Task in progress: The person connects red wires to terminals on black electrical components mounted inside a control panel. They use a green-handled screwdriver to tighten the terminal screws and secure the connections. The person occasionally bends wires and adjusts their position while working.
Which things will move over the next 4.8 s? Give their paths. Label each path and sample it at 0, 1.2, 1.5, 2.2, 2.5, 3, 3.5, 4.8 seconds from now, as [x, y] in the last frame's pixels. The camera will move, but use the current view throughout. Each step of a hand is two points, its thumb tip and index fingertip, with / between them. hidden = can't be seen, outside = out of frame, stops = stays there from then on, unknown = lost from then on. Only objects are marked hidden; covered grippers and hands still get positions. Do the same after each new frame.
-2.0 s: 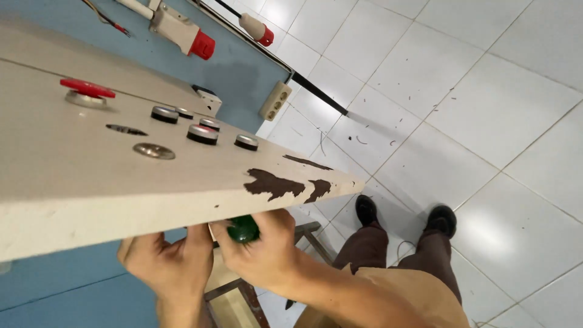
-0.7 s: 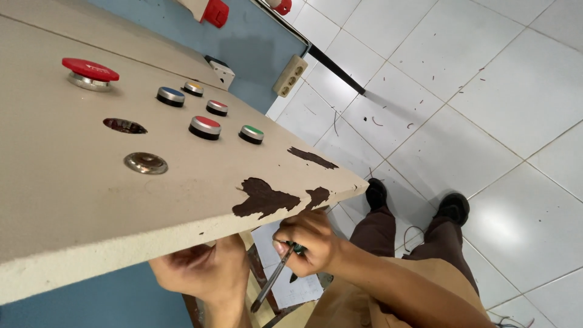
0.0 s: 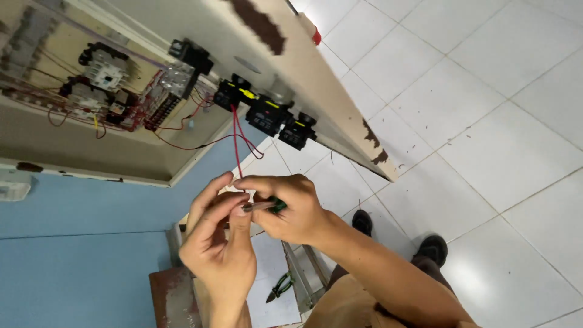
green-handled screwdriver: [266, 205] [242, 191] [236, 191] [235, 187] [239, 185] [240, 186] [235, 185] [323, 164]
red wires: [242, 155] [201, 169] [197, 171] [209, 168] [205, 167] [202, 170] [200, 162] [272, 145]
left hand: [240, 203]/[245, 196] [175, 206]/[184, 196] [167, 202]/[186, 203] [178, 203]/[164, 189] [194, 194]/[201, 185] [196, 203]/[198, 194] [193, 190]/[201, 186] [254, 126]/[265, 118]
right hand: [252, 195]/[242, 183] [219, 194]/[255, 194] [216, 196]/[252, 195] [217, 188]/[213, 199] [220, 189]/[219, 199] [221, 190]/[217, 199] [216, 192]/[215, 199] [289, 146]/[282, 162]

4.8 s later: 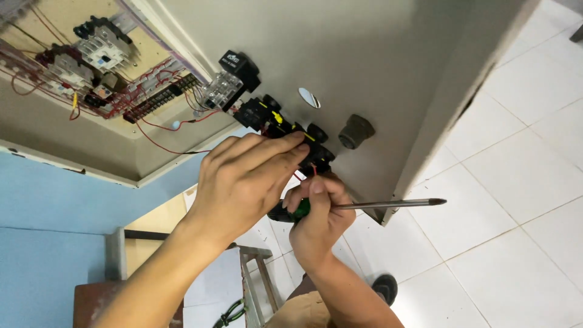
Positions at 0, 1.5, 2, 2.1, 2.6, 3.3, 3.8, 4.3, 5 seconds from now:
green-handled screwdriver: [351, 207] [349, 193] [347, 179] [348, 176] [333, 194] [284, 282] [263, 228] [254, 231] [235, 231]
red wires: [301, 177] [306, 174] [261, 158] [269, 158] [283, 147] [279, 142] stops
beige control panel door: [337, 73] [303, 56] [299, 6] [298, 5] outside outside stops
left hand: [295, 157]/[309, 151] [305, 142]/[316, 156] [316, 138]/[322, 142] [331, 141]/[337, 141] [337, 122]/[345, 131] [323, 98]/[329, 113] [321, 98]/[324, 114] [333, 108]/[335, 121] [327, 106]/[329, 120]
right hand: [319, 182]/[307, 196] [324, 169]/[312, 176] [333, 148]/[327, 163] [336, 147]/[331, 162] [316, 172]/[340, 173] [252, 287]/[276, 292] [244, 249]/[240, 246] [237, 251]/[233, 247] [212, 267]/[191, 288]

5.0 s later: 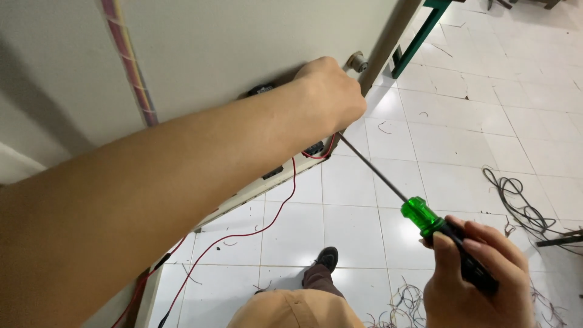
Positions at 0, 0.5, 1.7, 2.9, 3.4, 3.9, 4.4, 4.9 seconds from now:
left hand: [323, 109]/[321, 121] [321, 110]/[326, 120] [304, 114]/[319, 116] [309, 114]/[321, 117] [311, 120]/[325, 120] [311, 120]/[326, 121] [317, 118]/[327, 124] [319, 117]/[330, 125]
right hand: [437, 234]/[462, 246] [471, 252]/[510, 251] [463, 255]/[500, 243] [454, 254]/[502, 233] [448, 246]/[499, 255] [453, 252]/[493, 243] [444, 248]/[498, 247] [460, 247]/[493, 249]

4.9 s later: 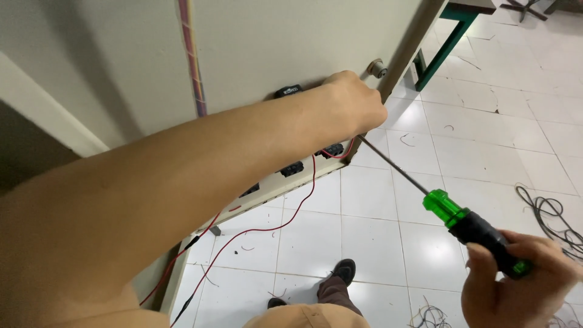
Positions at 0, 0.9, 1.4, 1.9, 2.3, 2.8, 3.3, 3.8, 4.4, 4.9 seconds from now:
green-handled screwdriver: [434, 199] [423, 208] [422, 212] [442, 235] [441, 233] [438, 235] [433, 230] [421, 225] [418, 215] [426, 201]
red wires: [314, 169] [315, 170] [312, 173] [317, 179] [320, 181] [321, 181] [319, 181] [317, 178] [319, 171] [317, 169]
left hand: [339, 117]/[349, 125] [336, 115]/[348, 126] [333, 118]/[344, 129] [334, 127]/[347, 142] [333, 130]/[340, 139] [333, 132]/[340, 140] [332, 134]/[342, 138] [330, 128]/[341, 134] [329, 120]/[339, 127] [324, 112]/[333, 122]
right hand: [476, 246]/[512, 250] [434, 245]/[448, 228] [436, 255]/[448, 234] [459, 277]/[471, 257] [455, 272]/[467, 251] [455, 276]/[464, 255] [451, 270]/[454, 252] [446, 254]/[438, 231] [442, 264]/[481, 244] [459, 258]/[522, 267]

